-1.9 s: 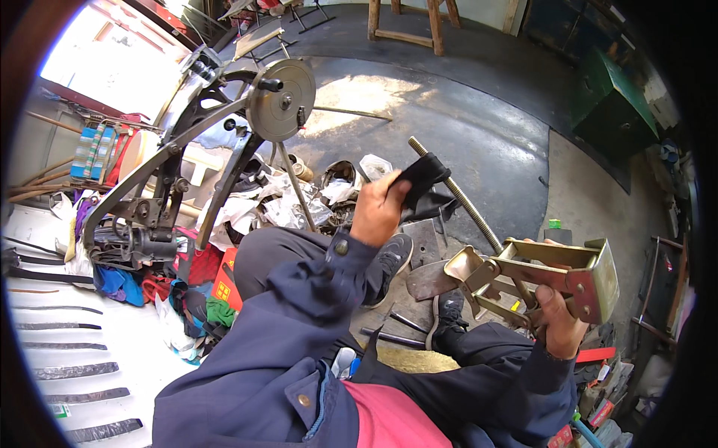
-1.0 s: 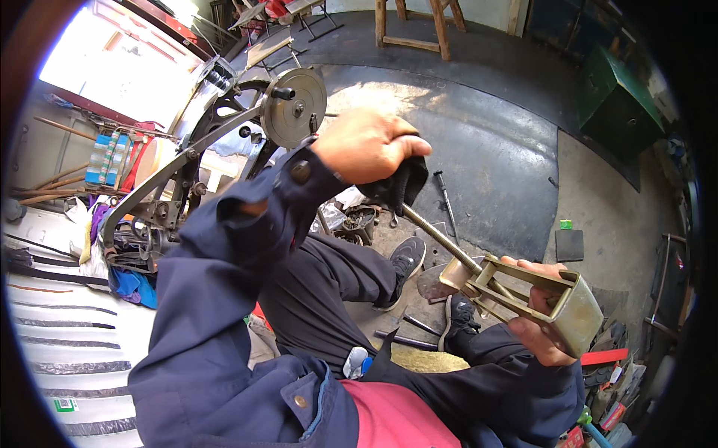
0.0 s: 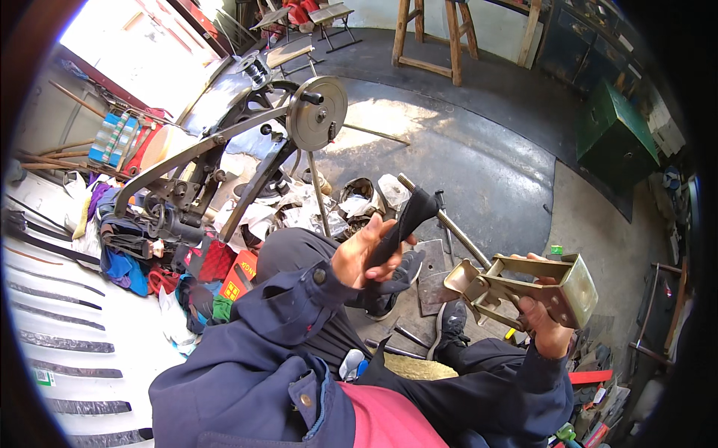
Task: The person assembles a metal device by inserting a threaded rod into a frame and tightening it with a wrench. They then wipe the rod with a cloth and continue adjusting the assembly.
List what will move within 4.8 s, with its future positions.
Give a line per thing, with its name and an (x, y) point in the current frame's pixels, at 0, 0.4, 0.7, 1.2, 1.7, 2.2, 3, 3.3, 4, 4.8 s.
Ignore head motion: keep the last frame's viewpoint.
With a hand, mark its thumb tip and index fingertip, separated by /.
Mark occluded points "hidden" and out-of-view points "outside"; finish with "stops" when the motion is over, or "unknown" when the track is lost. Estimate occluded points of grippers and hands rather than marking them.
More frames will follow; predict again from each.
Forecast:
brass-coloured scissor jack with threaded rod: (512, 287) (511, 295) (518, 285) (516, 288) (518, 289) (519, 285) (521, 287) (529, 284) (527, 280) (524, 276)
black cloth strip: (408, 221) (411, 194) (426, 206) (416, 204) (422, 183) (415, 178) (421, 204) (433, 195) (415, 207) (411, 207)
left hand: (386, 222)/(412, 233) (410, 177)/(416, 166) (414, 224)/(407, 249) (417, 198)/(413, 204) (413, 159)/(411, 156) (402, 160)/(400, 151) (396, 201)/(402, 195) (412, 202)/(427, 187) (401, 225)/(395, 237) (394, 226)/(385, 239)
right hand: (519, 308)/(540, 261) (514, 327)/(548, 269) (532, 301)/(553, 258) (526, 311)/(555, 258) (530, 311)/(554, 257) (535, 305)/(550, 271) (539, 309)/(556, 272) (553, 302)/(566, 271) (543, 285)/(565, 265) (541, 283)/(561, 265)

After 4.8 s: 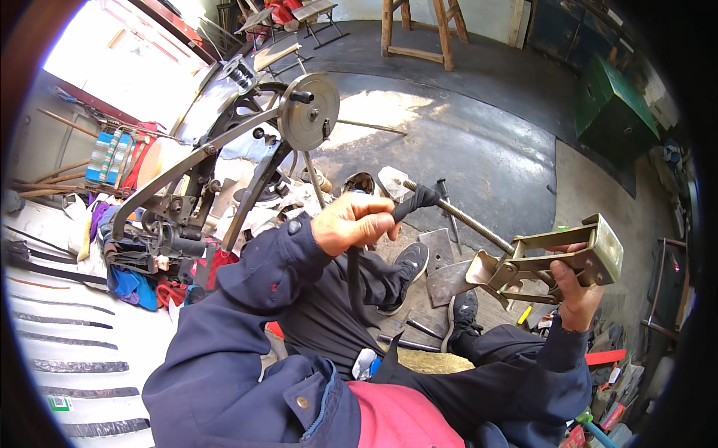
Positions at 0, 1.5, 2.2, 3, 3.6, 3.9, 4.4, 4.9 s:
brass-coloured scissor jack with threaded rod: (534, 263) (537, 263) (539, 263) (537, 262) (535, 270) (533, 274) (534, 268) (533, 280)
black cloth strip: (413, 202) (422, 176) (424, 198) (409, 195) (400, 178) (410, 195) (405, 208) (408, 209)
left hand: (397, 222)/(390, 237) (399, 161)/(409, 152) (423, 204)/(429, 195) (396, 212)/(403, 182) (392, 185)/(433, 165) (400, 183)/(415, 175) (392, 230)/(389, 244) (413, 205)/(416, 209)
right hand: (551, 269)/(571, 249) (553, 269)/(568, 251) (548, 270)/(561, 252) (549, 268)/(564, 246) (543, 287)/(565, 259) (545, 289)/(567, 261) (547, 276)/(568, 253) (545, 290)/(567, 273)

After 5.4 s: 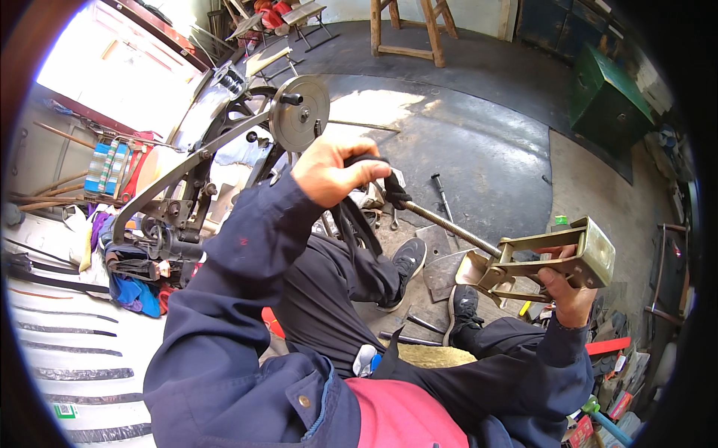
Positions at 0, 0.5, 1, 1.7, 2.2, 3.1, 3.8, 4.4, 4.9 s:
brass-coloured scissor jack with threaded rod: (525, 267) (525, 270) (534, 261) (534, 252) (526, 265) (523, 266) (517, 278) (518, 266) (518, 274)
black cloth strip: (389, 186) (388, 208) (404, 201) (414, 194) (411, 178) (413, 204) (399, 226) (394, 208) (383, 204)
left hand: (387, 171)/(378, 177) (383, 194)/(374, 217) (392, 236)/(386, 241) (409, 249)/(403, 247) (412, 160)/(436, 159) (383, 207)/(390, 178) (419, 216)/(430, 216) (381, 247)/(403, 235) (437, 269)/(439, 242)
right hand: (537, 275)/(557, 259) (533, 285)/(555, 261) (550, 267)/(564, 248) (557, 251)/(571, 228) (533, 278)/(550, 249) (535, 276)/(549, 256) (516, 298)/(539, 260) (520, 279)/(539, 247) (513, 292)/(534, 255)

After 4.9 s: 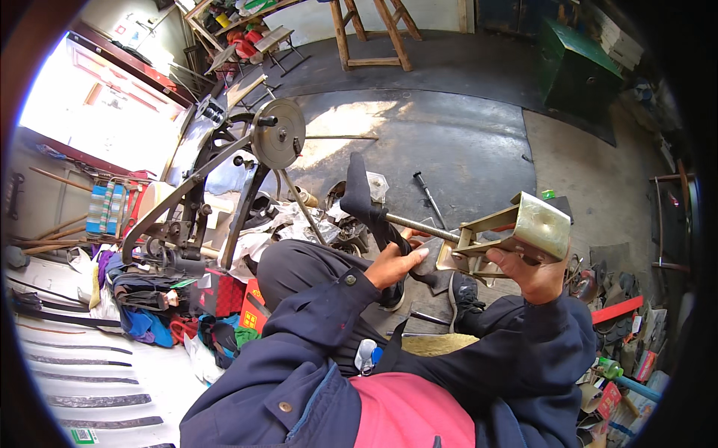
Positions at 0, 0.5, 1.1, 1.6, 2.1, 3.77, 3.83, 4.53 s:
brass-coloured scissor jack with threaded rod: (494, 241) (498, 236) (505, 229) (500, 239) (496, 242) (500, 231) (501, 231) (493, 240)
black cloth strip: (365, 205) (377, 218) (409, 189) (422, 215) (406, 194) (453, 207) stops
left hand: (425, 258)/(424, 233) (403, 283)/(395, 263) (410, 195)/(421, 181) (441, 217)/(450, 216) (398, 178)/(417, 173) (471, 240)/(457, 235) (476, 259)/(465, 256) (461, 201)/(455, 198)
right hand: (492, 258)/(505, 220) (500, 243)/(514, 207) (520, 224)/(532, 193) (516, 249)/(531, 212) (501, 259)/(515, 222) (504, 235)/(517, 203) (505, 234)/(519, 203) (495, 255)/(508, 224)

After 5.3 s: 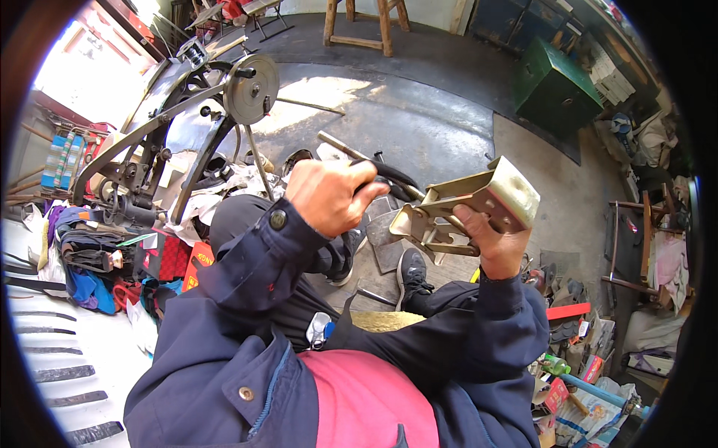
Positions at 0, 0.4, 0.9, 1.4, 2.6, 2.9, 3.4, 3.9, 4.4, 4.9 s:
brass-coloured scissor jack with threaded rod: (457, 209) (455, 213) (472, 206) (475, 210) (464, 227) (462, 226) (463, 223) (463, 229) (467, 217) (474, 208)
black cloth strip: (387, 176) (322, 147) (330, 127) hidden (368, 146) stops
left hand: (381, 188)/(361, 186) (323, 143)/(313, 143) (331, 148)/(320, 143) (394, 163)/(397, 158) (355, 147)/(370, 148) (342, 140)/(363, 141) (340, 138)/(361, 137) (325, 133)/(348, 133) (297, 129)/(331, 113) (294, 129)/(335, 114)
right hand: (458, 213)/(473, 183) (461, 217)/(477, 186) (500, 201)/(511, 189) (504, 212)/(511, 201) (449, 248)/(481, 210) (452, 248)/(488, 209) (462, 238)/(485, 222) (456, 254)/(483, 219) (487, 225)/(497, 206) (515, 202)/(521, 195)

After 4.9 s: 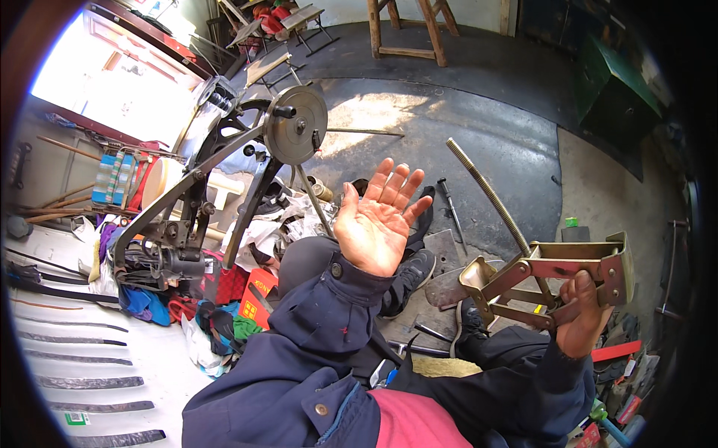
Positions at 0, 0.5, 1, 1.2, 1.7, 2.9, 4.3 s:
brass-coloured scissor jack with threaded rod: (541, 276) (546, 273) (544, 276) (546, 277) (548, 286) (519, 265) (531, 258)
black cloth strip: (424, 213) (424, 213) (424, 213) (424, 213) (433, 190) (403, 217) (460, 242)
left hand: (346, 180)/(391, 159) (386, 185)/(403, 192) (419, 233)/(416, 232) (413, 248)/(406, 239) (414, 243)/(411, 243) (382, 146)/(371, 148) (401, 165)/(405, 163)
right hand: (583, 274)/(590, 262) (591, 266)/(599, 256) (590, 266)/(596, 255) (595, 275)/(600, 260) (599, 289)/(603, 264) (521, 233)/(546, 205) (521, 258)/(555, 224)

